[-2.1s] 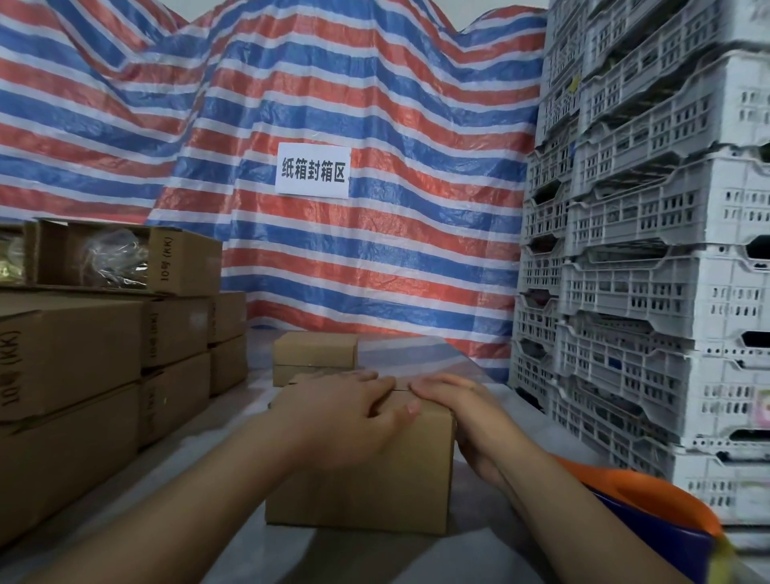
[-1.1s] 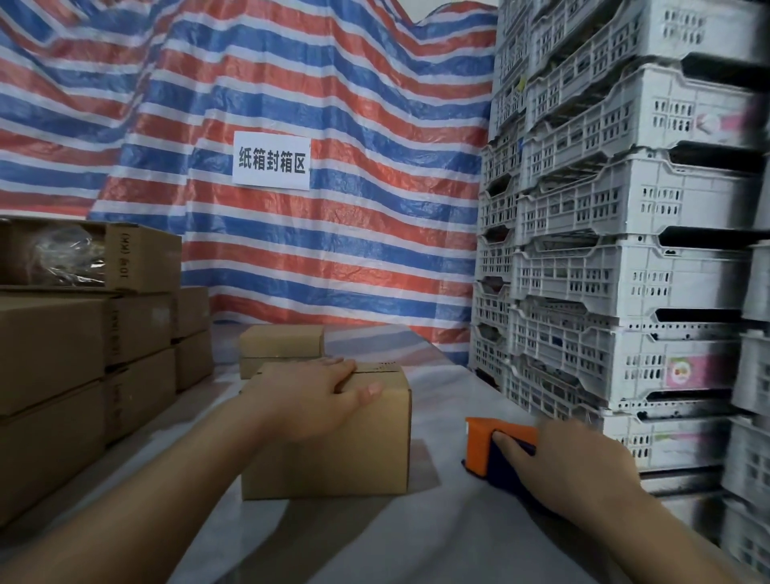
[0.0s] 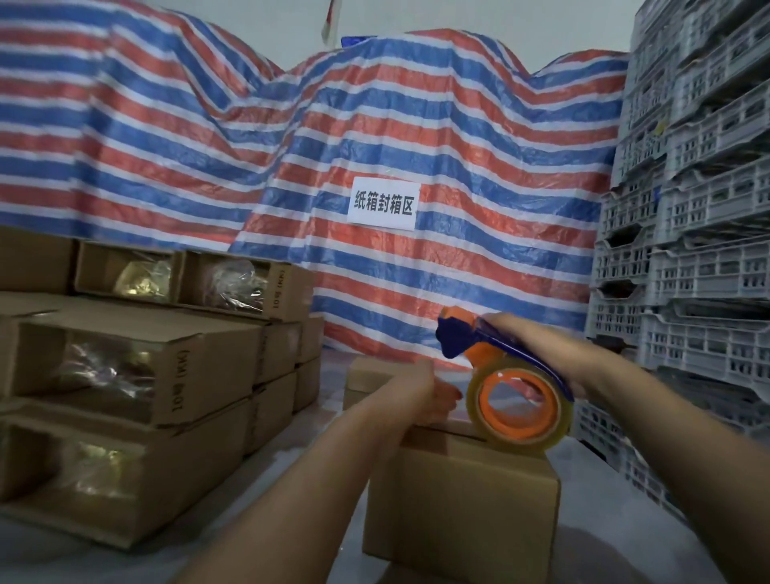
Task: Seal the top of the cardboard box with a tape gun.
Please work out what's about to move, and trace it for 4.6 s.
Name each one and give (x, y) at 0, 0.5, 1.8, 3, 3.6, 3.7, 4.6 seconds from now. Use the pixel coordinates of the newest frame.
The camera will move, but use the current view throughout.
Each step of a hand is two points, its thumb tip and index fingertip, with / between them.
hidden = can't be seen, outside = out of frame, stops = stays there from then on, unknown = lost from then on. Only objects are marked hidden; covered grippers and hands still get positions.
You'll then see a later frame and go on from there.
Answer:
blue and orange tape gun: (508, 379) (496, 379) (487, 398) (479, 401) (485, 398) (508, 394) (553, 416)
left hand: (441, 376)/(456, 386) (419, 336)/(426, 361) (362, 402)/(366, 416) (356, 424)/(360, 440) (400, 410)/(387, 431) (397, 409)/(392, 431) (414, 408)/(388, 415)
right hand: (483, 315)/(482, 360) (468, 317)/(469, 360) (425, 345)/(445, 371) (421, 359)/(436, 363) (423, 354)/(459, 374) (440, 353)/(479, 377) (476, 375)/(512, 396)

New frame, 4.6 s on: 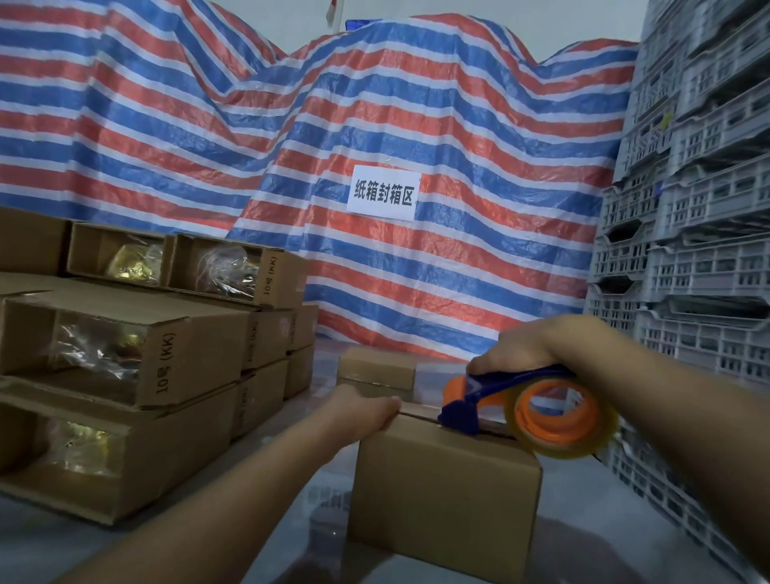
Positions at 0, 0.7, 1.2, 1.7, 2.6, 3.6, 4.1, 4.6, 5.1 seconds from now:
small brown cardboard box: (446, 491) (446, 491) (446, 491) (446, 491) (446, 491) (446, 491) (446, 491) (441, 488) (444, 448)
blue and orange tape gun: (534, 407) (579, 426) (587, 436) (651, 447) (630, 466) outside stops
left hand: (399, 396)/(375, 402) (442, 415)/(441, 393) (528, 470)/(499, 423) (523, 467)/(510, 417) (518, 472)/(510, 417) (517, 471)/(513, 423) (515, 466)/(495, 405) (394, 398)/(387, 383) (403, 384)/(401, 398)
right hand: (462, 366)/(497, 387) (503, 367)/(547, 398) (517, 372)/(558, 409) (554, 399)/(589, 415) (569, 428)/(608, 417) (495, 385)/(487, 377) (490, 395)/(478, 393) (531, 405)/(478, 435) (503, 400)/(493, 422)

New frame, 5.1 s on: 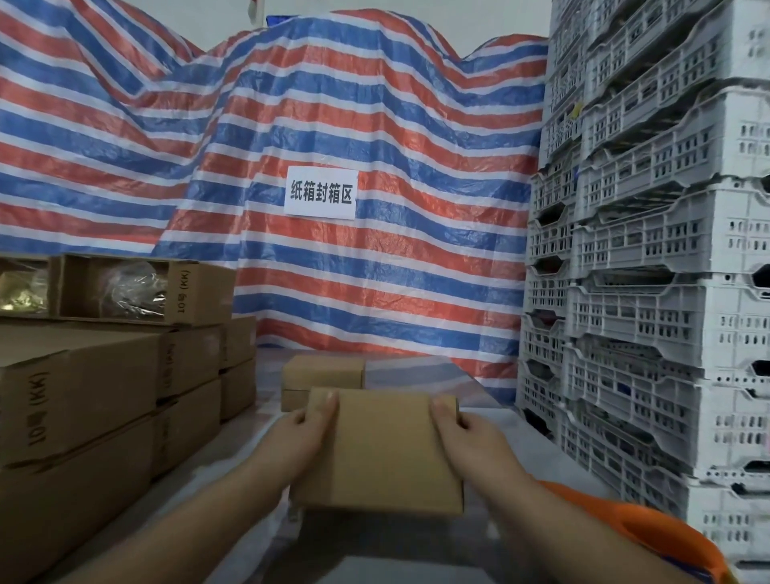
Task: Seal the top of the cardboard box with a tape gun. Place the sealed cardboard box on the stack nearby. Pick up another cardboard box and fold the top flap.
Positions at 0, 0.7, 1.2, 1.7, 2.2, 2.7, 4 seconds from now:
small brown cardboard box: (380, 452) (415, 411) (405, 390) (403, 384) (385, 396) (385, 396) hidden
left hand: (332, 391)/(334, 406) (376, 371)/(362, 379) (377, 355)/(363, 366) (363, 343)/(360, 350) (343, 249)/(330, 277) (163, 216)/(178, 286) outside
right hand: (435, 393)/(429, 416) (439, 390)/(447, 407) (426, 374)/(426, 383) (433, 343)/(438, 353) (424, 277)/(427, 296) (351, 275)/(327, 300) outside

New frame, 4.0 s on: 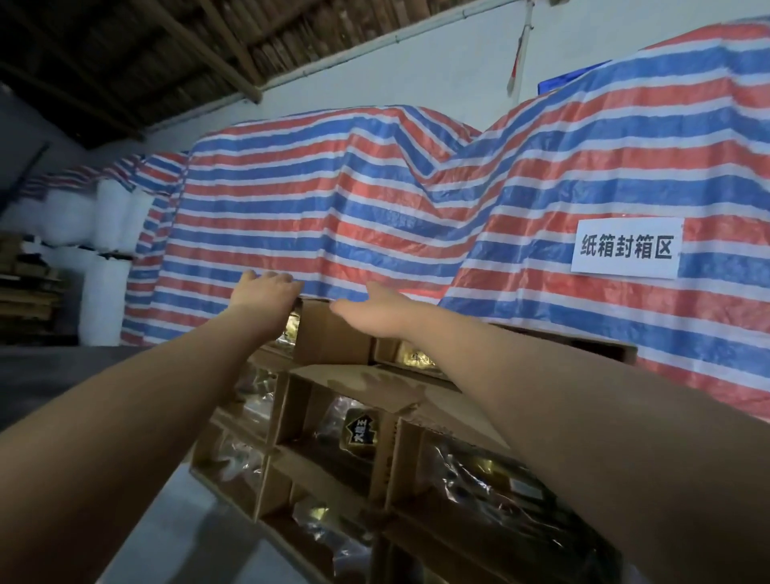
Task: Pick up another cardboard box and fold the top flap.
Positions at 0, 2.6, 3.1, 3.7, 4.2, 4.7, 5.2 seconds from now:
small brown cardboard box: (315, 331) hidden hidden outside outside outside outside

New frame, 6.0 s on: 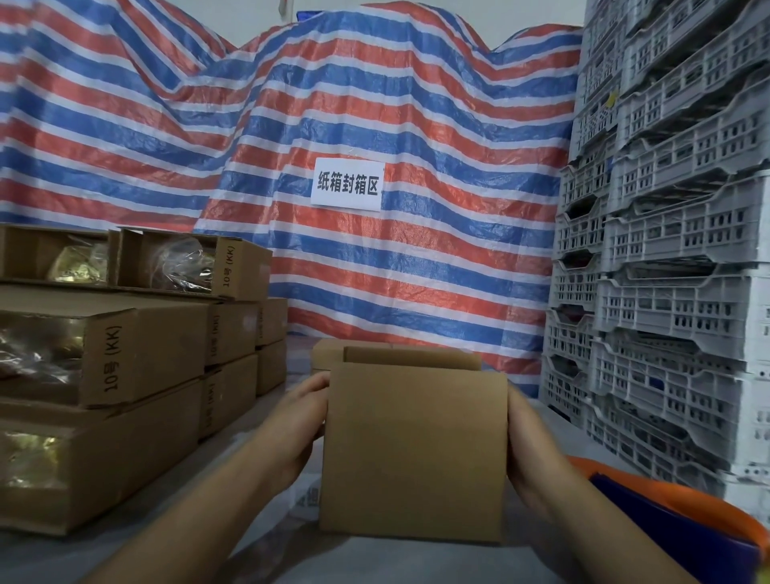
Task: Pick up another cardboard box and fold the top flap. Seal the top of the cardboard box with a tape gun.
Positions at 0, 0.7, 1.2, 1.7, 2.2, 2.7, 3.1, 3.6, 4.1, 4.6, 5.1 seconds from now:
blue and orange tape gun: (674, 520) (674, 520) (674, 520) (674, 520) (674, 520) (674, 520) (647, 520) (630, 514) (521, 333) (427, 346) (407, 350)
small brown cardboard box: (415, 448) (414, 450) (414, 452) (413, 463) (413, 463) (415, 465) (414, 466) (407, 488) (413, 499) (408, 492) (408, 492)
left hand: (345, 387)/(368, 391) (354, 375)/(364, 385) (355, 386)/(334, 340) (352, 379)/(360, 377) (406, 359)/(410, 341) (489, 439)/(469, 383) (489, 442)/(459, 416) (490, 466)/(457, 426) (425, 368)/(429, 399) (341, 313)/(378, 356) (356, 348)/(362, 342)
right hand: (481, 380)/(457, 389) (471, 382)/(454, 384) (468, 397)/(487, 359) (469, 391)/(462, 381) (473, 393)/(462, 392) (497, 375)/(482, 376) (582, 462)/(647, 481) (586, 471)/(647, 500) (506, 257)/(501, 298) (414, 279)/(423, 320) (391, 285)/(414, 326)

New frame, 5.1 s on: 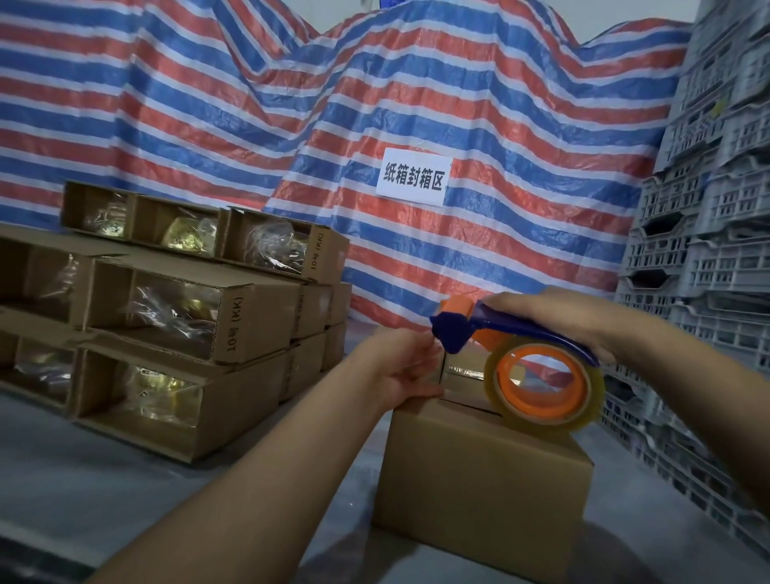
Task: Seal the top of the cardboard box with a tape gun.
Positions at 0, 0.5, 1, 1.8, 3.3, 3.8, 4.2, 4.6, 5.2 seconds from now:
blue and orange tape gun: (523, 361) (549, 369) (529, 380) (528, 384) (653, 427) (659, 436) (716, 434) outside (725, 491)
left hand: (441, 346)/(446, 341) (408, 351)/(414, 338) (372, 373)/(377, 383) (392, 391)/(383, 414) (414, 375)/(404, 405) (558, 464)/(529, 396) (554, 462)/(526, 405) (554, 462)/(542, 406) (555, 462)/(541, 407)
right hand: (481, 292)/(496, 333) (489, 305)/(518, 338) (460, 332)/(476, 357) (458, 338)/(475, 350) (560, 375)/(578, 386) (571, 368)/(606, 401) (627, 365)/(638, 400) (648, 399)/(679, 413) (654, 457)/(675, 438)

